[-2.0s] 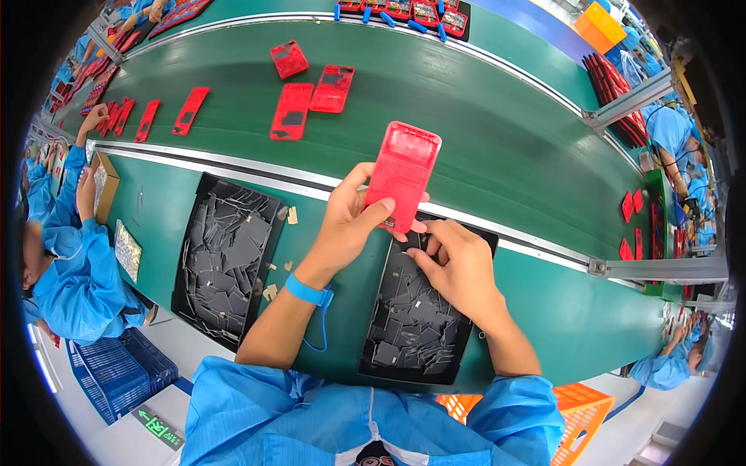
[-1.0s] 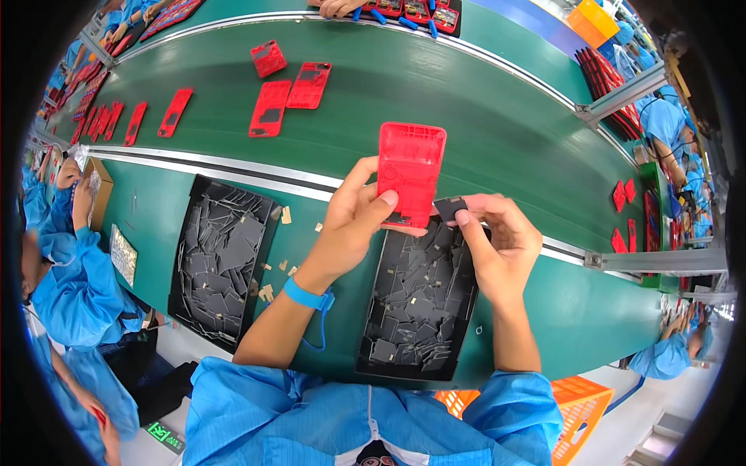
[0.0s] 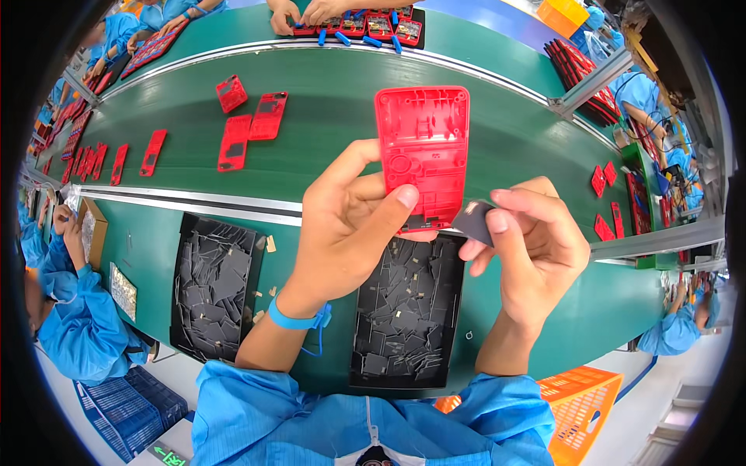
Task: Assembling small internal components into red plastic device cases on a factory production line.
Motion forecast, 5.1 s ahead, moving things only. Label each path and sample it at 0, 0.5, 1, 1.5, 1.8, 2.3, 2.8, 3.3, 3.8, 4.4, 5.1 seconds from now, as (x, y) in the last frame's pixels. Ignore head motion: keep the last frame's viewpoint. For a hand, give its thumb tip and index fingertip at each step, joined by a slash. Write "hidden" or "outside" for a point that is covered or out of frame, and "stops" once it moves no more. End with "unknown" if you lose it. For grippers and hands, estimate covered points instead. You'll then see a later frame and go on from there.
red plastic case: (422, 158) (421, 161) (423, 160) (418, 160) (412, 156) (413, 166) (437, 201) (474, 170) (456, 154) stops
red plastic case: (604, 228) (604, 228) (604, 228) (604, 228) (604, 228) (604, 228) (604, 228) (604, 228) (596, 231) (545, 195) (400, 243)
small black flat component: (476, 221) (451, 197) (450, 196) (441, 196) (430, 191) (431, 203) (444, 238) (476, 180) (456, 162) stops
left hand: (411, 189)/(412, 148) (412, 194)/(414, 154) (415, 198)/(416, 156) (414, 197)/(413, 155) (410, 194)/(412, 152) (423, 219)/(421, 167) (442, 247)/(454, 189) (395, 177)/(396, 149) (399, 176)/(405, 163) (415, 187)/(422, 177) (395, 170)/(406, 166)
right hand: (490, 216)/(499, 197) (472, 205)/(479, 186) (472, 203)/(474, 185) (457, 207)/(467, 188) (439, 208)/(457, 178) (441, 218)/(443, 211) (452, 232)/(470, 252) (483, 178)/(483, 189) (559, 204)/(580, 209) (534, 194)/(556, 175) (458, 231)/(467, 231)

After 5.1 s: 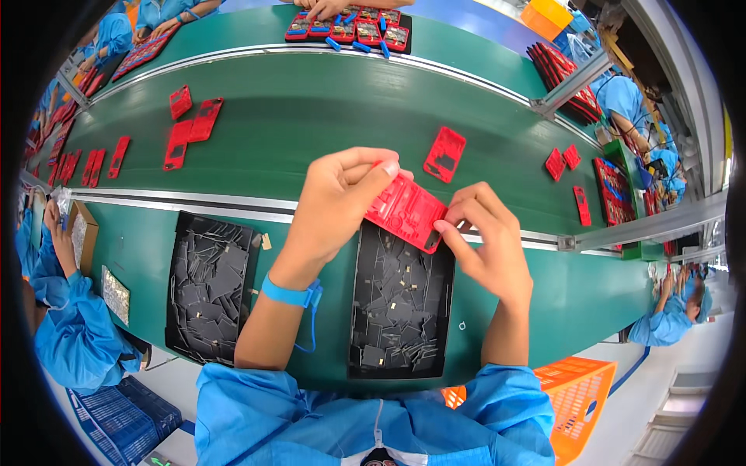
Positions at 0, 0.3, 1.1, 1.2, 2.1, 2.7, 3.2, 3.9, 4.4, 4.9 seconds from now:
red plastic case: (404, 210) (378, 175) (365, 169) (365, 167) (376, 164) (403, 152) (416, 148) stops
small black flat component: hidden hidden hidden hidden (446, 233) (451, 167) (453, 169) (433, 185) (426, 183) (430, 179)
left hand: (387, 163)/(396, 160) (332, 135)/(354, 153) (372, 166)/(363, 143) (369, 160)/(358, 135) (362, 147)/(383, 140) (395, 172)/(403, 144) (408, 183)/(414, 147) (402, 187)/(414, 151) (403, 185)/(417, 153) (407, 182)/(419, 152)
right hand: (447, 220)/(456, 219) (428, 257)/(417, 240) (427, 267)/(415, 252) (425, 277)/(413, 257) (454, 239)/(466, 224) (467, 173)/(470, 156) (468, 179)/(471, 163) (447, 195)/(450, 183) (437, 196)/(444, 173) (440, 193)/(450, 172)

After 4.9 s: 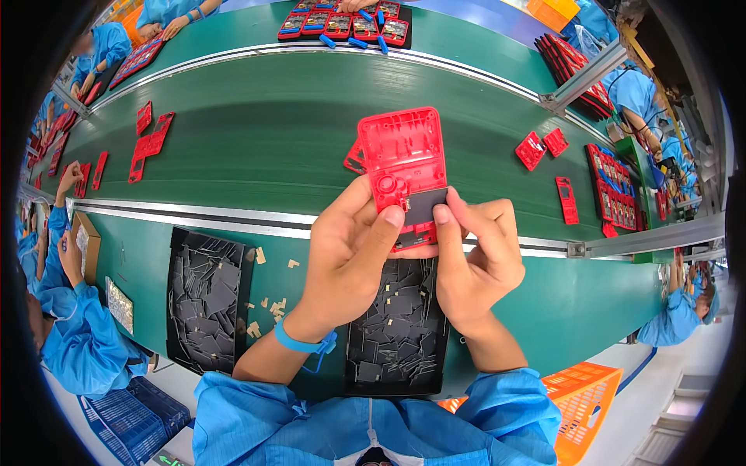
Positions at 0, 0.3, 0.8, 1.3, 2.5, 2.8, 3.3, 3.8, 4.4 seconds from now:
red plastic case: (406, 177) (376, 174) (404, 189) (456, 160) (436, 169) stops
red plastic case: (530, 150) (530, 150) (530, 150) (530, 150) (346, 181) (361, 178) (384, 173) (395, 173) (377, 172)
small black flat component: (424, 206) (397, 204) (414, 216) (456, 169) (436, 180) (436, 180) (436, 180) hidden hidden
small black flat component: hidden hidden hidden hidden (404, 305) (399, 306) (452, 217) (419, 197) (394, 199)
left hand: (399, 207)/(415, 169) (390, 202)/(388, 171) (409, 219)/(406, 187) (381, 189)/(360, 152) (349, 159)/(366, 149) (356, 175)/(373, 147) (379, 190)/(392, 150) (396, 198)/(405, 162) (394, 202)/(394, 163)
right hand: (439, 213)/(449, 192) (417, 224)/(422, 198) (422, 220)/(430, 224) (466, 162)/(468, 172) (407, 307)/(407, 288) (420, 308)/(418, 302) (448, 213)/(456, 194) (445, 203)/(445, 182) (412, 220)/(418, 192)

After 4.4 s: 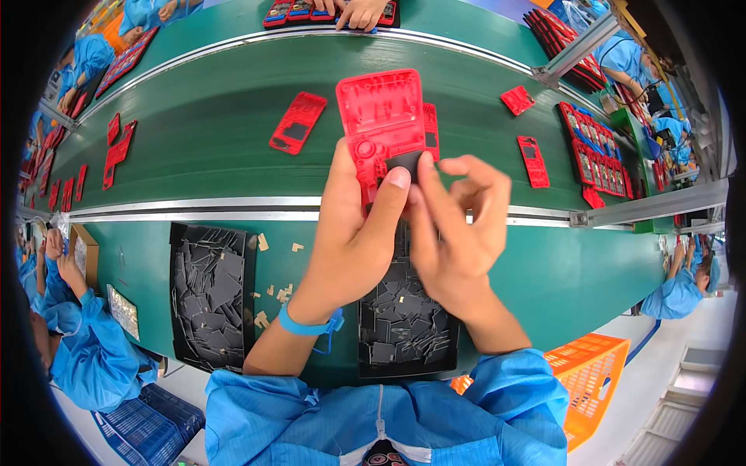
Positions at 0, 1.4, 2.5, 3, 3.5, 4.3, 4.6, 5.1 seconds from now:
red plastic case: (384, 140) (424, 159) (425, 141) stops
red plastic case: (518, 100) (518, 100) (458, 123) (344, 153) (373, 144) (402, 142) (399, 143) (390, 140)
small black flat component: (404, 165) (432, 188) (428, 151) stops
small black flat component: hidden hidden hidden (399, 271) (460, 202) (431, 173) (431, 172) (420, 173)
left hand: (403, 171)/(398, 132) (428, 192)/(431, 157) (422, 197)/(411, 115) (327, 118)/(373, 127) (370, 147)/(381, 116) (398, 162)/(411, 127) (396, 164)/(410, 130) (393, 165)/(405, 124)
right hand: (420, 190)/(425, 160) (432, 191)/(440, 205) (471, 114)/(469, 122) (404, 279)/(409, 262) (467, 210)/(471, 190) (452, 178)/(456, 159) (446, 176)/(452, 160) (430, 181)/(445, 159)

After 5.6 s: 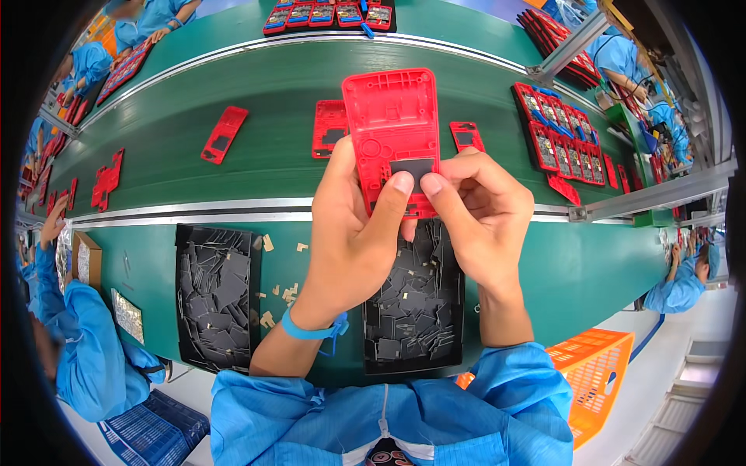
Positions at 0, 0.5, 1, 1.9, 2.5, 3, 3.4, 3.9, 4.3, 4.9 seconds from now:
red plastic case: (394, 142) (420, 153) (453, 148) stops
red plastic case: (564, 190) (564, 190) (564, 190) (536, 192) (397, 155) (404, 148) (409, 142) (423, 143) (433, 146) (413, 137)
small black flat component: (411, 174) (432, 183) (449, 138) stops
small black flat component: hidden hidden hidden hidden hidden (451, 257) (440, 175) (444, 167) (448, 168) (420, 168)
left hand: (410, 174)/(401, 139) (432, 187)/(429, 146) (404, 163)/(398, 128) (442, 182)/(444, 187) (388, 141)/(406, 128) (394, 152)/(402, 130) (406, 159)/(405, 128) (419, 166)/(415, 129) (433, 173)/(427, 133) (422, 164)/(425, 132)
right hand: (423, 180)/(432, 175) (439, 176)/(451, 189) (530, 159)/(532, 154) (545, 207)/(550, 204) (411, 271)/(409, 251) (450, 246)/(444, 235) (459, 189)/(464, 162) (471, 177)/(474, 154) (477, 176)/(477, 159) (441, 198)/(452, 168)

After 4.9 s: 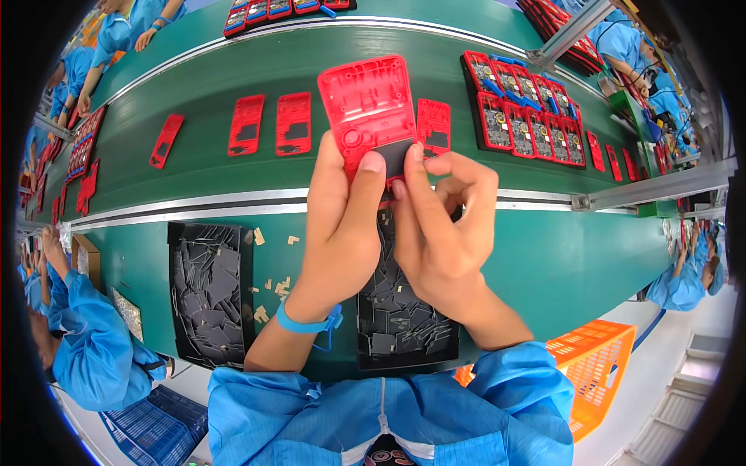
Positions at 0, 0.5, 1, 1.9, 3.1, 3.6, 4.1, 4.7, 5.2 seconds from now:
red plastic case: (372, 126) (388, 138) (430, 155) (494, 114) (359, 131) stops
small black flat component: (393, 157) (407, 172) (435, 187) (497, 132) (362, 140) stops
left hand: (381, 151)/(386, 119) (404, 166)/(394, 135) (430, 185)/(427, 151) (465, 212)/(450, 170) (424, 202)/(433, 175) (424, 233)/(434, 164) (407, 233)/(440, 164) (371, 219)/(411, 196) (305, 209)/(357, 188)
right hand: (411, 186)/(415, 153) (428, 180)/(434, 175) (435, 184)/(446, 200) (504, 126)/(501, 142) (541, 185)/(542, 87) (520, 217)/(419, 93) (528, 195)/(417, 110) (532, 170)/(384, 111) (538, 180)/(366, 113)

